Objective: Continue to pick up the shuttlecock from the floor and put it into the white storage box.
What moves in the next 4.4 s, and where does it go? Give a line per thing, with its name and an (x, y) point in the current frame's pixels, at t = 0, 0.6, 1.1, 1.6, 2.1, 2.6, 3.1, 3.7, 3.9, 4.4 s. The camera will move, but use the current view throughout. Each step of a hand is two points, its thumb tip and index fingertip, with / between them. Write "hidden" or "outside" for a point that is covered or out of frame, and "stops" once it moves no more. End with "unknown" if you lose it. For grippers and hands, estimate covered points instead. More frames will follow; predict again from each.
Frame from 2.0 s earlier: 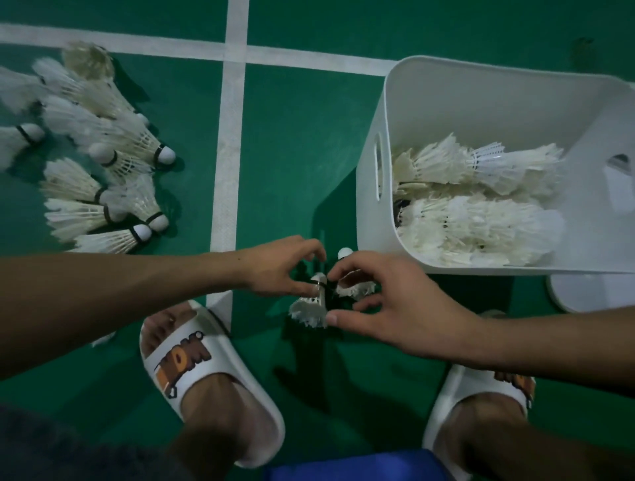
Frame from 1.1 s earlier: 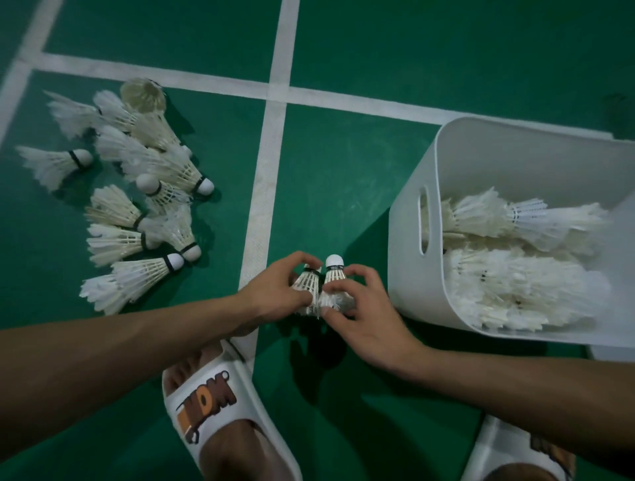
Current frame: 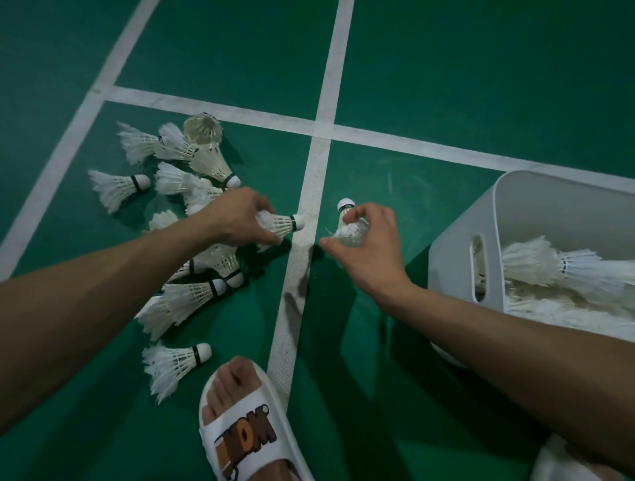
white shuttlecock with green band: (281, 224) (499, 154) outside (601, 251) (587, 256) (613, 261) (614, 291) (599, 339) (591, 357) (585, 358)
white feather shuttlecock: (349, 224) outside outside (603, 359) (551, 351) (605, 360) stops
left hand: (281, 240)/(273, 217) (499, 174)/(507, 137) outside (605, 269)/(602, 248) (595, 268)/(597, 253) (612, 276)/(604, 251) outside/(607, 245) (540, 267)/(565, 242) (550, 277)/(564, 249) (540, 276)/(567, 246)
right hand: (319, 239)/(342, 219) (536, 237)/(571, 179) (606, 350)/(630, 298) (542, 380)/(523, 316) (521, 376)/(510, 318) (603, 309)/outside (572, 332)/(592, 252) (577, 353)/(565, 300) (563, 372)/(560, 315) (566, 372)/(547, 317)

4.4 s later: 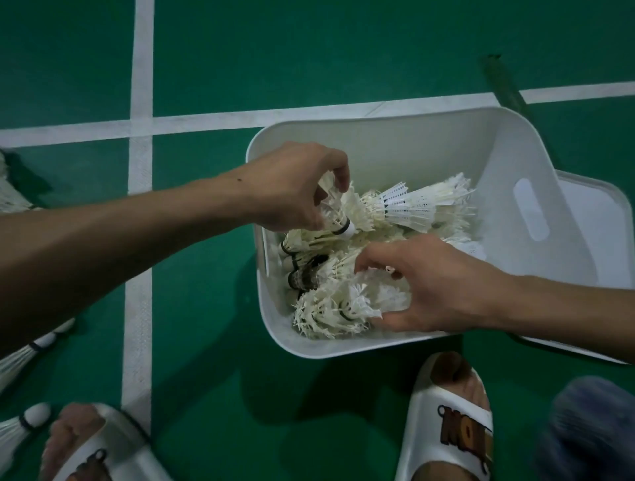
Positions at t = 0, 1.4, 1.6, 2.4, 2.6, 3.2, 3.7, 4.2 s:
white shuttlecock with black band: (339, 212) (359, 225) (376, 226) (410, 282) (417, 285) (406, 301) (410, 303) (399, 309)
left hand: (330, 227)/(349, 188) (359, 248)/(379, 193) (381, 256)/(393, 186) (374, 305)/(373, 282) (365, 314)/(389, 281) (367, 307)/(396, 275) (368, 313)/(397, 280) (372, 267)/(388, 239)
right hand: (364, 318)/(345, 267) (384, 294)/(391, 258) (379, 278)/(380, 211) (389, 302)/(380, 242) (409, 301)/(396, 253) (410, 323)/(393, 272) (405, 329)/(393, 278) (379, 284)/(379, 245)

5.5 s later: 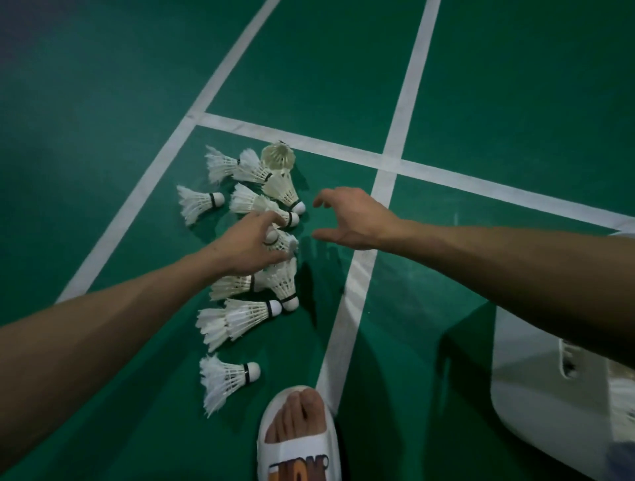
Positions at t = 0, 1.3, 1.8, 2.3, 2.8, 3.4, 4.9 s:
frayed white shuttlecock: (276, 213) (277, 207) (308, 186) (359, 178) (586, 185) outside outside
white shuttlecock with green band: (284, 190) (300, 213) (330, 208) (380, 205) (615, 234) outside outside
white shuttlecock with black band: (281, 241) (276, 241) (279, 230) (333, 225) (553, 251) outside outside
cream-corked white shuttlecock: (246, 200) (245, 191) (269, 202) (319, 196) (575, 192) outside outside
left hand: (293, 254)/(287, 221) (279, 223)/(266, 200) (275, 207)/(270, 203) (330, 202)/(327, 164) (614, 212)/(569, 199) outside outside
right hand: (310, 234)/(314, 203) (278, 212)/(272, 197) (320, 197)/(318, 189) (374, 185)/(371, 180) (592, 203)/(607, 194) outside outside

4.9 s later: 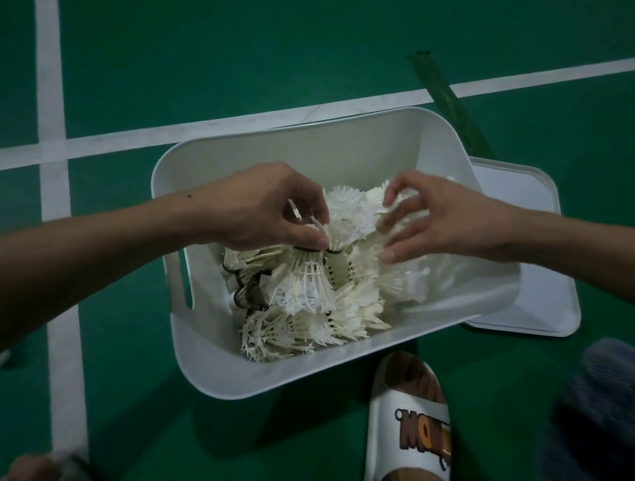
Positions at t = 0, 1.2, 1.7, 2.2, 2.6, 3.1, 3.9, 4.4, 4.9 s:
white shuttlecock with green band: (397, 266) (402, 288) (387, 292) (375, 304) (375, 304) (375, 304) hidden hidden hidden
white shuttlecock with black band: (304, 280) (273, 329) (271, 328) (299, 290) (361, 228) (392, 228) (432, 260) (418, 290) (414, 285)
cream-corked white shuttlecock: (306, 216) hidden hidden hidden hidden (338, 207) (331, 301) (334, 305) (335, 307)
left hand: (339, 241)/(335, 226) (331, 317)/(384, 292) (330, 313)/(375, 289) (341, 254)/(369, 241) (369, 182)/(366, 192) (372, 191)/(364, 192) (330, 263)/(377, 261) (334, 261)/(376, 270) (337, 264)/(382, 270)
right hand: (387, 267)/(381, 215) (405, 313)/(386, 268) (405, 316)/(391, 285) (400, 310)/(379, 268) (404, 262)/(375, 215) (414, 245)/(390, 224) (450, 242)/(422, 249) (415, 310)/(402, 271) (427, 302)/(402, 271)

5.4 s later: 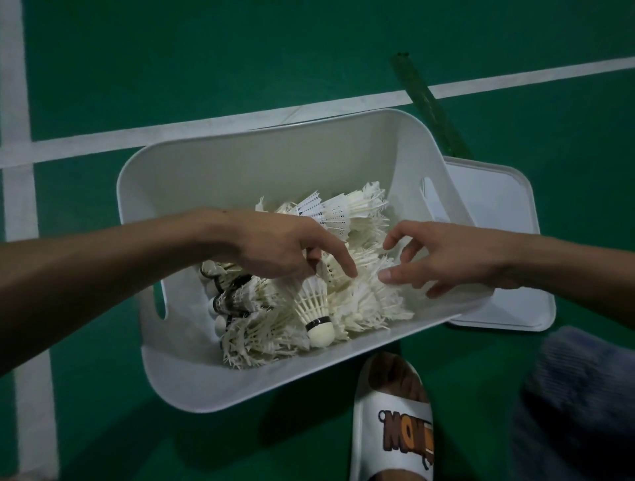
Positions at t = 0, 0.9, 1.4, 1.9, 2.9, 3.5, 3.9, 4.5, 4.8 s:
cream-corked white shuttlecock: (314, 310) (332, 209) (385, 213) (399, 222) (408, 259) (410, 276) (409, 280) (399, 305) (399, 305)
left hand: (317, 267)/(362, 272) (318, 191)/(338, 178) (380, 201)/(381, 163) (370, 327)/(410, 272) (344, 333)/(398, 262) (341, 331)/(402, 246) (300, 349)/(394, 285) (320, 332)/(390, 275) (298, 248)/(320, 202)
right hand: (374, 279)/(379, 255) (368, 220)/(369, 223) (370, 236)/(375, 187) (383, 233)/(395, 212) (382, 260)/(394, 240) (419, 300)/(389, 261) (413, 302)/(384, 263) (396, 289)/(379, 235) (377, 252)/(341, 208)

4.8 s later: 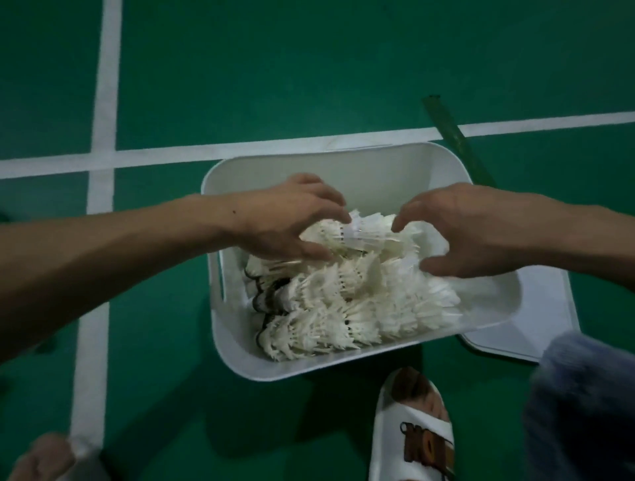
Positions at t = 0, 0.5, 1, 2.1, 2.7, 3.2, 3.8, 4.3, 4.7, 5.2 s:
white feather shuttlecock: hidden outside outside (16, 230) (252, 174) (261, 270) (248, 277) (249, 282) (246, 277) (235, 277)
pair of cream shuttlecocks: hidden outside outside outside (129, 125) (183, 153) (187, 186) (193, 193) (197, 201) (211, 197)
left hand: (341, 253)/(362, 216) (109, 180)/(114, 141) outside outside (108, 129)/(90, 8) (168, 155)/(171, 67) (177, 190)/(181, 110) (186, 197)/(191, 116) (189, 205)/(198, 127) (210, 200)/(220, 122)
right hand: (412, 262)/(381, 222) (162, 187)/(159, 134) outside (22, 237)/outside (262, 196)/(243, 149) (272, 284)/(255, 249) (245, 296)/(249, 269) (249, 307)/(233, 266) (241, 312)/(227, 247) (250, 250)/(250, 185)

